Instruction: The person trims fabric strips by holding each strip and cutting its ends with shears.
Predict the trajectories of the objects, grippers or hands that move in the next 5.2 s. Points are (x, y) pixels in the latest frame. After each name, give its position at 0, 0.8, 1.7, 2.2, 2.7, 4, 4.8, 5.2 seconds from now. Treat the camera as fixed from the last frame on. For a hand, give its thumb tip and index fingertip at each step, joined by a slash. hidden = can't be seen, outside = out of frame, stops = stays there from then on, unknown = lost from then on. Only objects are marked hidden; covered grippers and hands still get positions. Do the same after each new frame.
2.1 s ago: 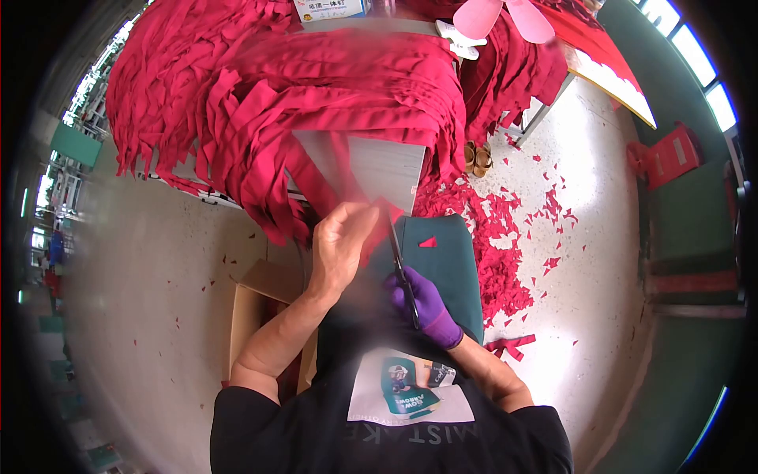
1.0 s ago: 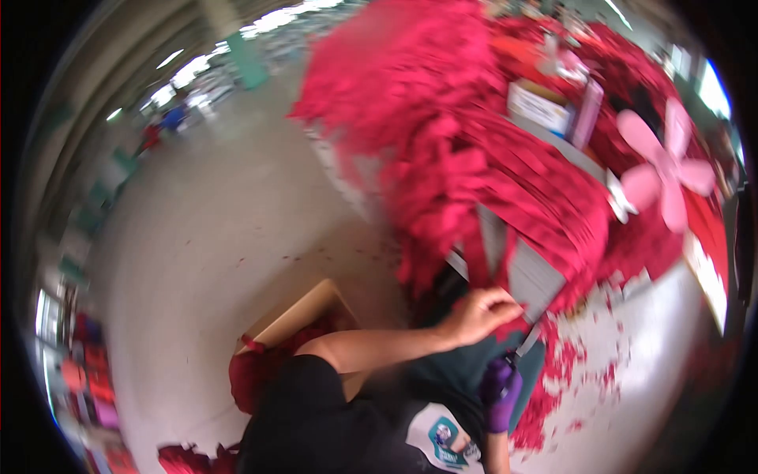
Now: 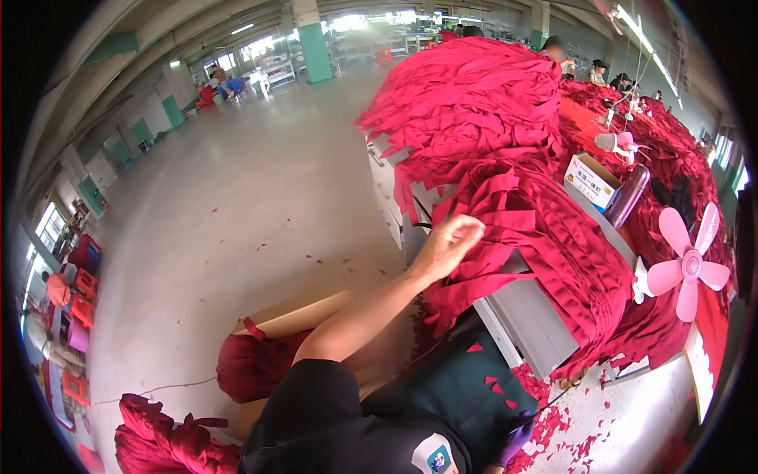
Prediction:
red fabric strip: hidden hidden hidden hidden hidden hidden (576, 348) (566, 361)
left hand: (480, 234)/(481, 229) outside/(607, 439) (557, 359)/(578, 338) (569, 360)/(587, 341) (570, 363)/(576, 351) (579, 354)/(579, 341) (584, 349)/(588, 342) (581, 348)/(580, 342)

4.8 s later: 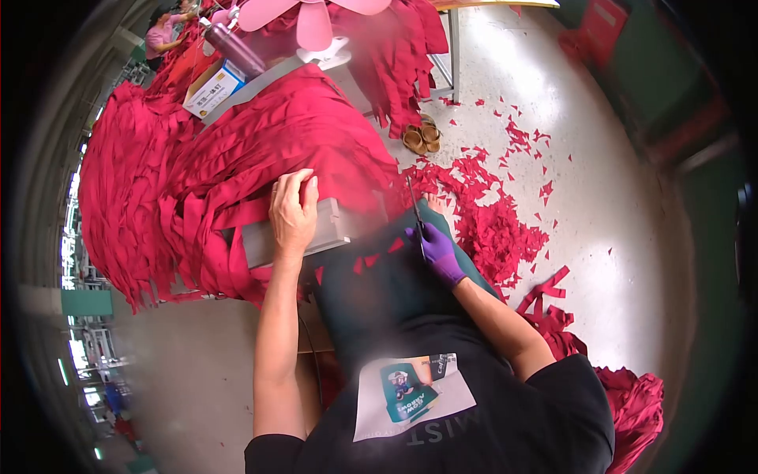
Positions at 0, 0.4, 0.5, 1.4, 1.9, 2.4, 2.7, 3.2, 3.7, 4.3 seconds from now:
large black shears: (418, 219) (422, 220) (421, 220) (401, 209) (411, 208) (428, 206) (453, 187) (442, 164) (406, 181) (383, 195)
red fabric strip: (310, 192) (326, 204) (327, 203) (358, 210) (363, 220) (384, 213) (408, 185) (365, 180) (340, 211) (340, 226)
left hand: (314, 181)/(309, 173) (315, 182)/(310, 181) (315, 181)/(311, 180) (359, 182)/(359, 179) (368, 172)/(358, 169) (400, 173)/(395, 169) (419, 205)/(411, 186) (332, 159)/(337, 145) (308, 217)/(311, 194) (331, 232)/(332, 214)
right hand: (410, 234)/(415, 236) (412, 230)/(420, 233) (411, 230)/(418, 233) (378, 219)/(379, 220) (388, 226)/(389, 221) (410, 206)/(411, 206) (436, 187)/(426, 200) (414, 174)/(405, 179) (391, 192)/(369, 200) (350, 243)/(360, 228)

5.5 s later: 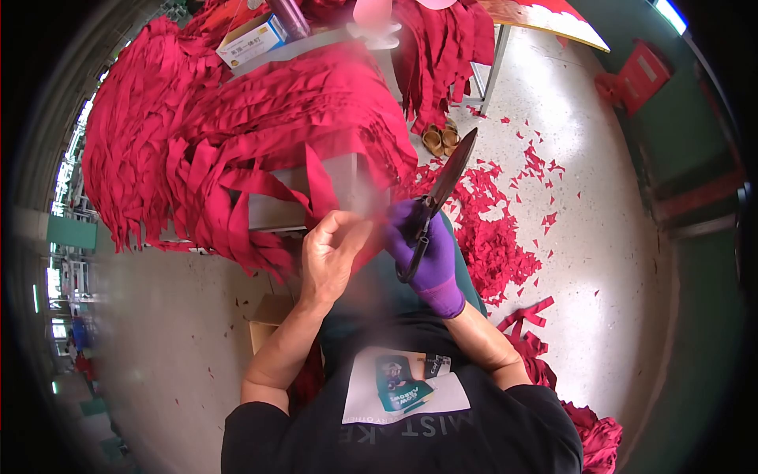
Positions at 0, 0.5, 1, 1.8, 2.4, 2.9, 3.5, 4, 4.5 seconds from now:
large black shears: (431, 209) (425, 213) (404, 213) (369, 265) (380, 270) (381, 269) (388, 268) (396, 272) (422, 237)
red fabric strip: (365, 235) (351, 242) (339, 231) (321, 225) (338, 224) (340, 224) (353, 230) (358, 230) (337, 235)
left hand: (366, 227)/(366, 224) (358, 233)/(359, 230) (334, 228)/(338, 224) (313, 214)/(318, 213) (336, 213)/(338, 214) (337, 215)/(340, 215) (355, 217)/(355, 217) (363, 215)/(364, 218) (318, 215)/(320, 214)
right hand: (386, 233)/(397, 213) (381, 242)/(392, 223) (368, 234)/(381, 219) (355, 314)/(361, 279) (367, 295)/(367, 281) (370, 294)/(375, 287) (375, 287)/(380, 276) (383, 289)/(391, 286) (407, 251)/(399, 262)

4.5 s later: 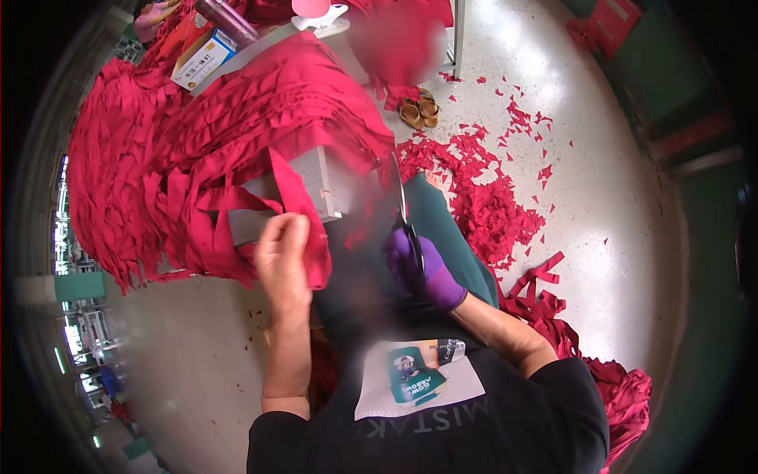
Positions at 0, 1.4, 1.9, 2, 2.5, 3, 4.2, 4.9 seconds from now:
large black shears: (405, 219) (436, 138) (423, 161) (421, 158) (390, 156) (388, 162) (396, 185) (390, 240)
red fabric strip: hidden (343, 180) (350, 163) (358, 174) (341, 201) (340, 222) (340, 222) (333, 226)
left hand: (288, 221)/(291, 220) (400, 183)/(402, 144) (320, 170)/(330, 151) (324, 193)/(332, 170) (327, 208)/(330, 192) (313, 233)/(310, 213) (319, 220)/(320, 211) (313, 210)/(318, 208)
right hand: (391, 237)/(387, 250) (406, 163)/(418, 150) (407, 173)/(389, 171) (389, 179)/(383, 175) (351, 195)/(368, 184) (348, 214)/(355, 180) (345, 233)/(356, 204) (374, 285)/(367, 256)

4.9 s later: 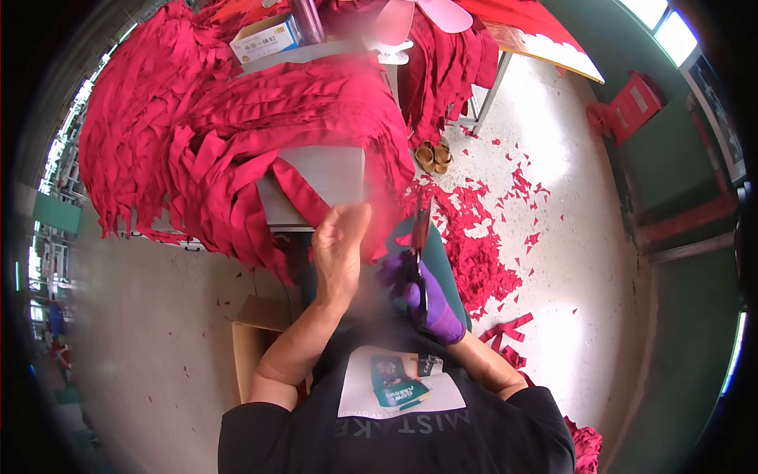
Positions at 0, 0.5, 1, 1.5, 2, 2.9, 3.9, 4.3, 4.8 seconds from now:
large black shears: (419, 255) (410, 270) (409, 273) (411, 271) (423, 263) (420, 238) (421, 231) stops
red fabric strip: (370, 231) (383, 234) (383, 238) (386, 242) (369, 248) (238, 172) hidden hidden hidden
left hand: (364, 211)/(367, 211) (385, 216)/(385, 217) (384, 217)/(384, 217) (390, 225)/(389, 223) (368, 226)/(370, 224) (213, 173)/(210, 164) (402, 121)/(400, 111) (429, 107)/(423, 102) (403, 144)/(404, 131)
right hand: (400, 288)/(392, 265) (402, 298)/(392, 280) (397, 295)/(399, 293) (400, 289)/(400, 286) (411, 281)/(411, 286) (412, 246)/(412, 254) (412, 242)/(415, 243) stops

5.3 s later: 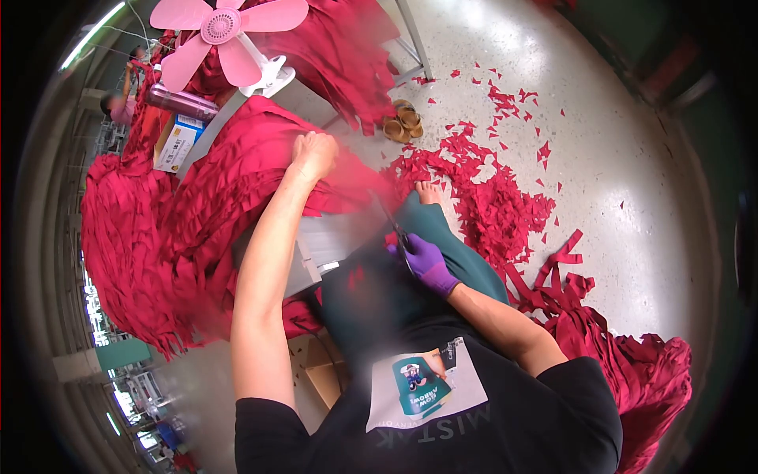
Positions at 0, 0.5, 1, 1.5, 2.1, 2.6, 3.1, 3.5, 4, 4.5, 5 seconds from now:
large black shears: (399, 233) (400, 232) (401, 233) (403, 237) (403, 237) (408, 240) (411, 239) (424, 218) (414, 243) (402, 222) (403, 234)
red fabric strip: hidden hidden hidden hidden hidden (368, 189) (377, 194) (398, 173) (342, 230) (339, 291) (346, 295)
left hand: (328, 163)/(329, 154) (335, 158)/(334, 147) (335, 157)/(334, 150) (338, 160)/(331, 152) (357, 169)/(355, 162) (355, 194)/(356, 187) (367, 190)/(367, 186) (403, 176)/(398, 170) (343, 230)/(336, 222) (324, 304)/(327, 287) (344, 298)/(344, 287)
right hand: (392, 249)/(401, 248) (392, 248)/(402, 249) (393, 248)/(401, 248) (395, 247)/(400, 247) (396, 246)/(400, 245) (398, 248)/(403, 246) (402, 245)/(407, 246) (413, 231)/(412, 237) (410, 232)/(397, 244) (370, 277)/(365, 261) (373, 293)/(356, 277)

